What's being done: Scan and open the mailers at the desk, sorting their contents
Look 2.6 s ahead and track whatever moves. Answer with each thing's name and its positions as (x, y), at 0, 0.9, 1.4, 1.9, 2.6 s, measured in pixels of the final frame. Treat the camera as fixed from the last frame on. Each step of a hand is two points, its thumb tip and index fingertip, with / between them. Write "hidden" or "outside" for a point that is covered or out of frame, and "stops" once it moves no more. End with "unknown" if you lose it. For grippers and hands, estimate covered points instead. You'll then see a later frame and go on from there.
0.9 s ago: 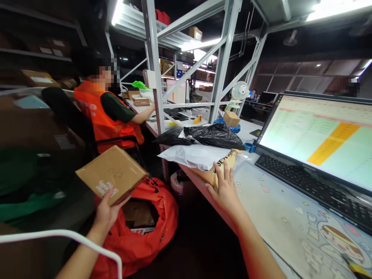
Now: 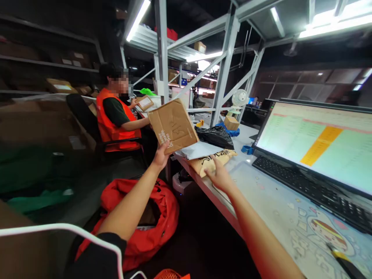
brown cardboard box: (173, 126) (266, 201) (266, 207) (264, 209) (258, 196)
left hand: (171, 139)/(172, 135) (246, 210)/(275, 212) (247, 218)/(272, 222) (244, 217)/(269, 221) (250, 194)/(241, 161)
right hand: (206, 168)/(211, 154) outside outside unknown

